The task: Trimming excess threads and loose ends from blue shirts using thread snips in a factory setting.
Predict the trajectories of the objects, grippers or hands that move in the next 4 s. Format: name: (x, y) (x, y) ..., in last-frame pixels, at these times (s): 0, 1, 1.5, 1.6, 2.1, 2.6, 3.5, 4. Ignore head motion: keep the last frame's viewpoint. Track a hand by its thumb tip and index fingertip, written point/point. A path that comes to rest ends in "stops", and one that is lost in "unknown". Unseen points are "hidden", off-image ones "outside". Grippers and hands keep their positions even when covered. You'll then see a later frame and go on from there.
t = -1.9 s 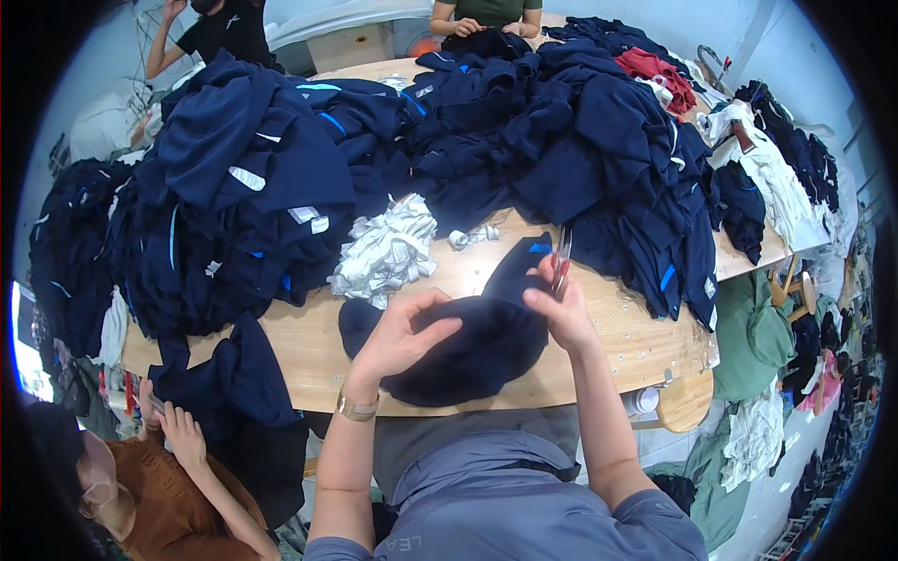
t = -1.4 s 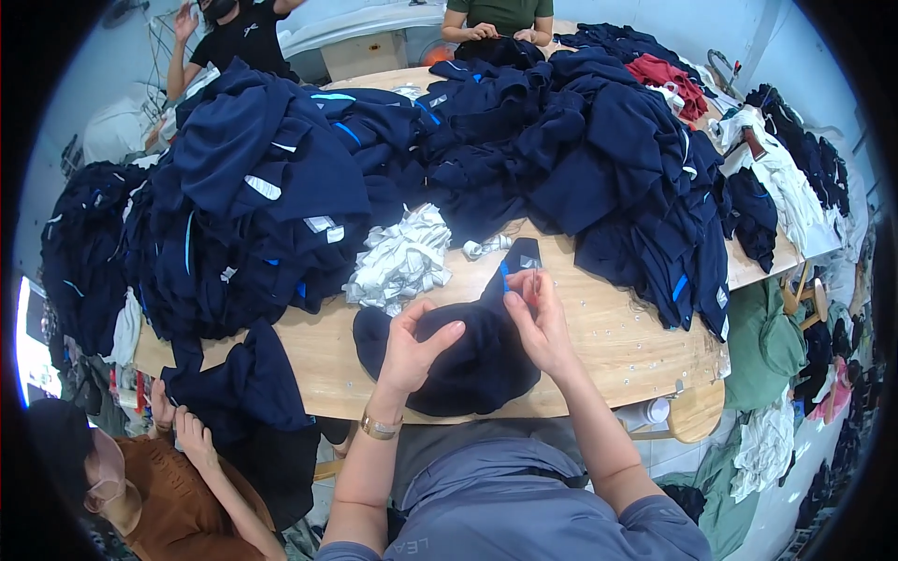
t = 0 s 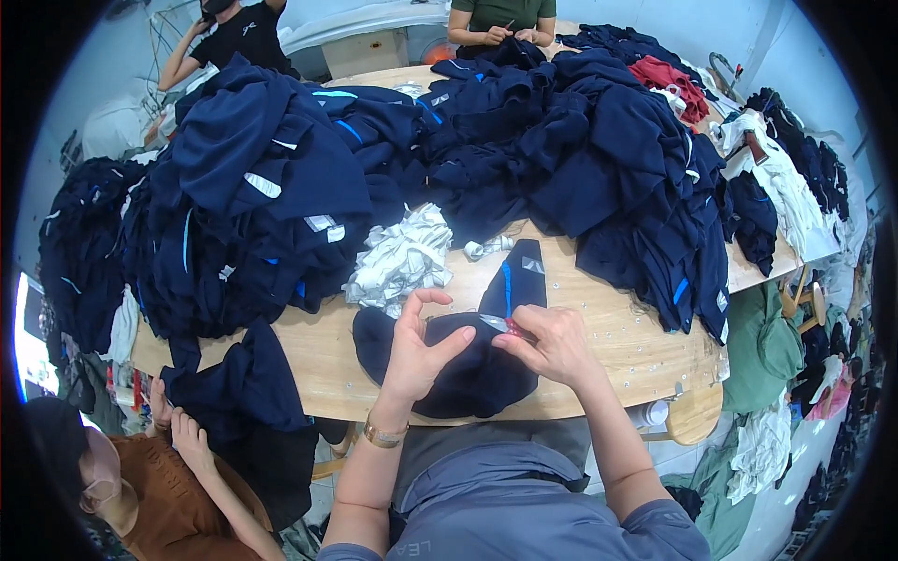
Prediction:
navy blue shirt: (470, 365) (455, 357) (450, 357) (443, 348) (463, 367) (461, 371) (457, 373) (454, 380)
red thread snips: (502, 325) (521, 319) (520, 289) (529, 280) (515, 272) (504, 281) (480, 319) (471, 331)
left hand: (470, 331)/(450, 301) (450, 312)/(423, 281) (420, 325)/(394, 291) (382, 322)/(367, 303) (465, 352)/(465, 320) (454, 339)/(442, 331) (456, 347)/(452, 340) (458, 353)/(455, 339)
right hand: (495, 342)/(527, 334) (485, 338)/(519, 335) (494, 312)/(507, 299) (507, 316)/(520, 297) (514, 305)/(517, 289) (470, 317)/(495, 307) (473, 341)/(501, 325) (472, 350)/(498, 328)

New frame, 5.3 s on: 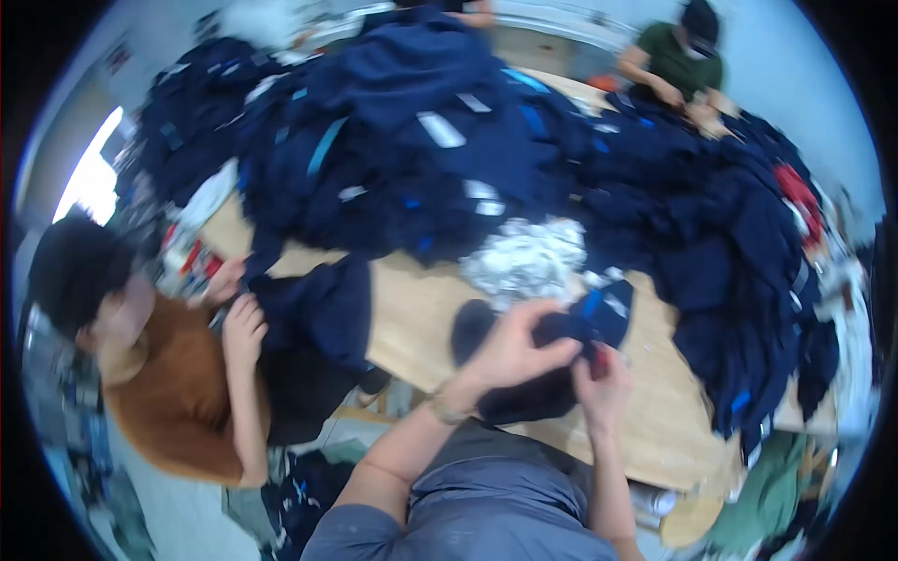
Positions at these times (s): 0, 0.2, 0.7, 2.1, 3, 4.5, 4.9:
navy blue shirt: (536, 381) (507, 357) (552, 367) (562, 385) stops
red thread snips: (598, 360) (621, 346) (670, 310) (598, 327) (597, 345) (585, 357) (586, 361)
left hand: (566, 343)/(559, 330) (591, 376)/(580, 359) (480, 325)/(478, 305) (552, 363)/(556, 345) (558, 355)/(559, 344) (554, 361)/(563, 346) (554, 363)/(563, 347)
right hand: (578, 358)/(592, 347) (602, 354)/(607, 340) (655, 333)/(647, 319) (582, 332)/(581, 335) (583, 340)/(585, 331) (573, 368)/(597, 366) (574, 372)/(598, 368)

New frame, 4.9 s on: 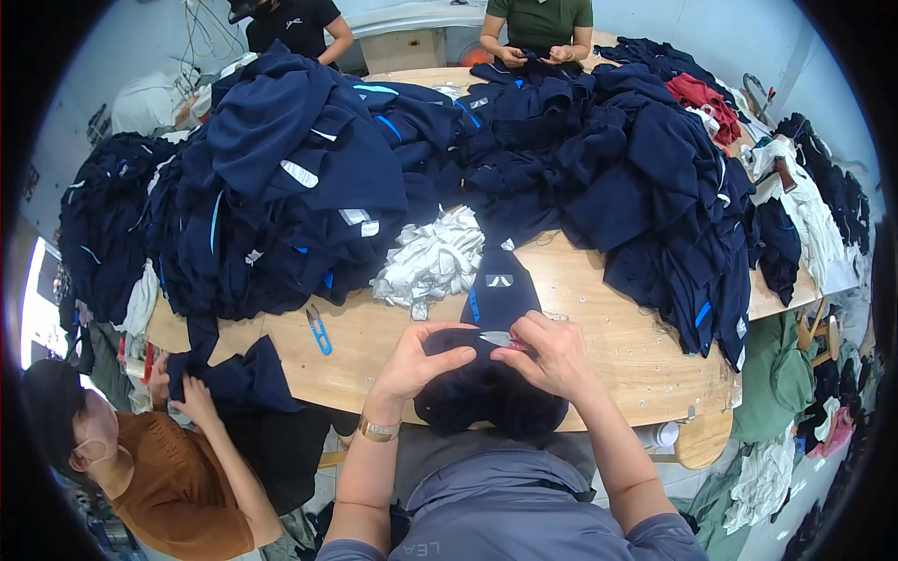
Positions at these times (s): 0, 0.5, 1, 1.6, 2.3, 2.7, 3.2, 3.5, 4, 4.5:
navy blue shirt: (487, 379) (489, 381) (490, 383) (491, 382) (491, 383) (489, 371) (474, 342) (465, 339) (492, 352) (504, 363)
red thread snips: (504, 341) (503, 341) (499, 345) (500, 345) (498, 345) (553, 316) (528, 364) (506, 350) (579, 293) (582, 301)
left hand: (471, 355)/(477, 335) (476, 357)/(482, 337) (478, 362)/(484, 338) (478, 359)/(484, 339) (482, 364)/(486, 343) (466, 345)/(468, 329) (441, 313)/(441, 298) (437, 321)/(438, 303) (411, 363)/(407, 321) (494, 351)/(493, 338)
right hand: (494, 356)/(521, 343) (493, 359)/(520, 343) (492, 361)/(522, 345) (495, 362)/(521, 345) (491, 363)/(519, 345) (523, 327)/(542, 330) (508, 360)/(535, 353) (493, 355)/(515, 341) (562, 314)/(569, 305) (551, 312)/(570, 308)

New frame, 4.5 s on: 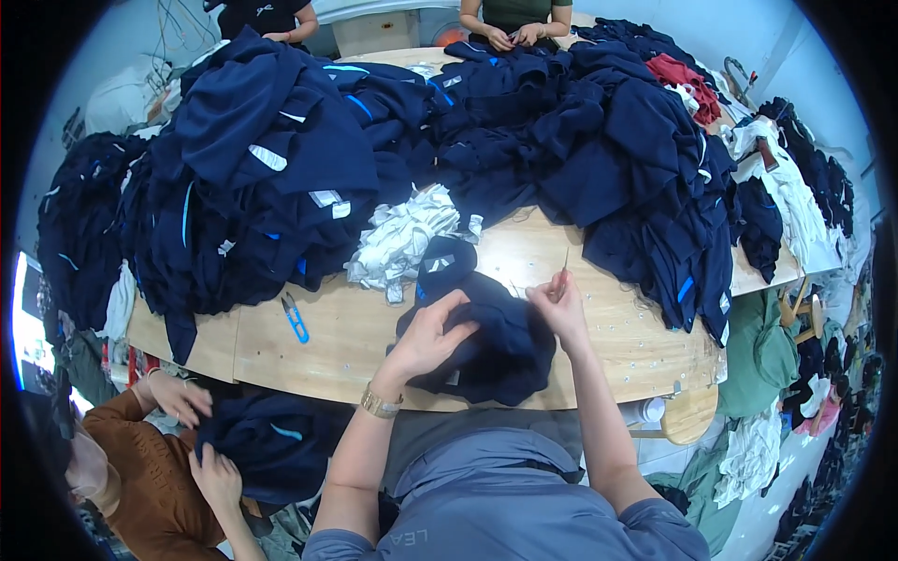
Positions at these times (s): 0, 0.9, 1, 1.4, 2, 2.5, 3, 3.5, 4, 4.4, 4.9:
navy blue shirt: (484, 344) (469, 356) (469, 357) (466, 353) (467, 355) (470, 358) stops
red thread snips: (561, 278) (525, 299) (521, 307) (506, 306) (504, 321) (515, 309) (527, 283) (501, 302) (509, 308) (493, 315) (488, 321)
left hand: (473, 331)/(471, 318) (460, 323)/(460, 313) (460, 326)/(462, 314) (464, 329)/(471, 311) (461, 324)/(465, 325) (467, 332)/(470, 321) (470, 339)/(464, 316) (462, 325)/(452, 304) (462, 330)/(462, 313) (462, 332)/(464, 313) (469, 336)/(471, 319)
right hand: (530, 289)/(550, 285) (486, 325)/(512, 308) (482, 325)/(507, 307) (486, 311)/(497, 297) (480, 319)/(499, 314) (477, 318)/(496, 303) (488, 301)/(509, 294) (474, 334)/(490, 317) (496, 325)/(520, 319) (488, 330)/(518, 317) (487, 339)/(516, 320)

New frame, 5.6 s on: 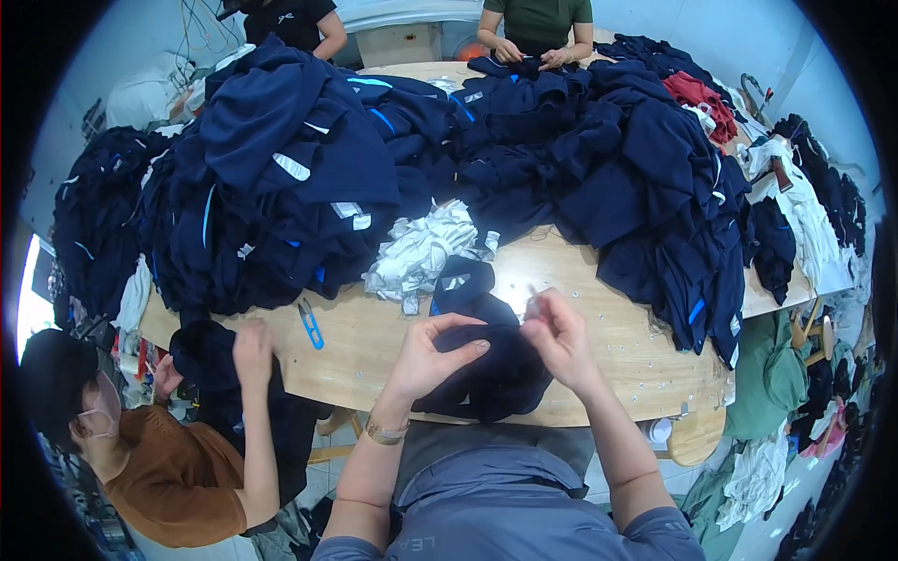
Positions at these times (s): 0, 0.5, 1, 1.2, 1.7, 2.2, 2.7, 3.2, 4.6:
navy blue shirt: (488, 370) (488, 371) (492, 373) (492, 371) (478, 357) (464, 350) (491, 347) (488, 347) (490, 337)
red thread snips: (537, 309) (526, 299) (518, 298) (518, 303) (548, 306) (533, 346) (573, 317) (558, 309) (585, 308)
left hand: (485, 347)/(485, 330) (483, 349)/(476, 334) (485, 353)/(484, 329) (482, 349)/(479, 329) (447, 326)/(438, 318) (419, 335)/(413, 313) (475, 334)/(467, 320) (470, 314)/(450, 294) (435, 380)/(423, 373)
right hand: (512, 328)/(525, 312) (493, 325)/(497, 326) (492, 324)/(501, 331) (488, 324)/(500, 333) (518, 318)/(519, 310) (511, 360)/(523, 350) (541, 330)/(543, 322) (535, 313)/(537, 315) (561, 314)/(569, 315)

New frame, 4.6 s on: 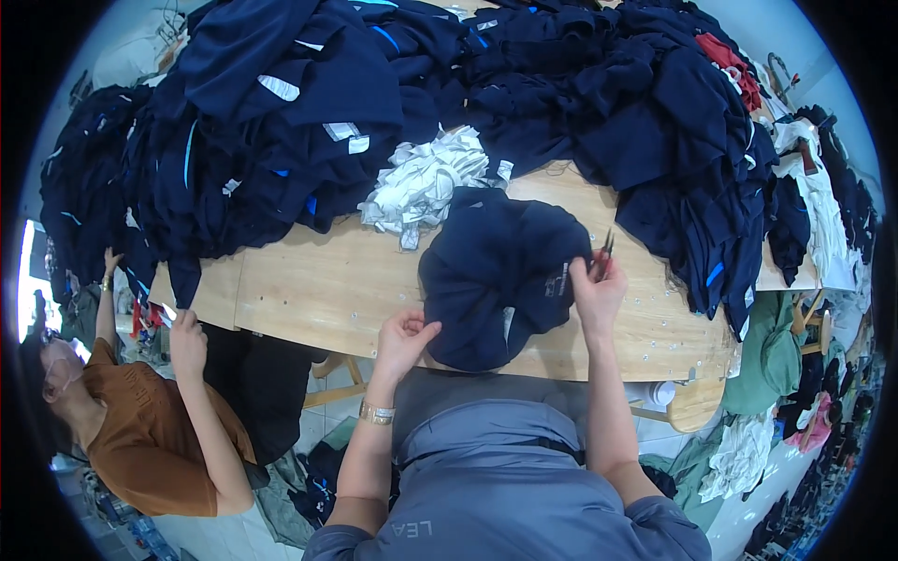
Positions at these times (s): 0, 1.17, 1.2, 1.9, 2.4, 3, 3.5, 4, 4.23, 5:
navy blue shirt: (498, 278) (489, 264) (486, 263) (474, 276) (482, 279) (464, 286) (466, 279) (469, 294) (457, 265) (443, 273)
red thread snips: (603, 254) (501, 282) (500, 282) (555, 233) (534, 277) (511, 261) (457, 322) (521, 238) (599, 215) (593, 253)
left hand: (436, 322)/(423, 315) (418, 294)/(417, 292) (413, 294)/(411, 291) (442, 309)/(424, 298) (459, 262)/(455, 255) (348, 341)/(357, 348) (380, 299)/(371, 302) (419, 274)/(405, 258) (362, 255)/(358, 243) (441, 332)/(430, 297)
right hand: (577, 258)/(585, 260) (482, 292)/(485, 282) (481, 294)/(483, 284) (535, 238)/(534, 244) (508, 270)/(514, 268) (483, 271)/(482, 267) (456, 333)/(448, 322) (499, 240)/(510, 237) (564, 209)/(572, 212) (557, 264)/(561, 268)

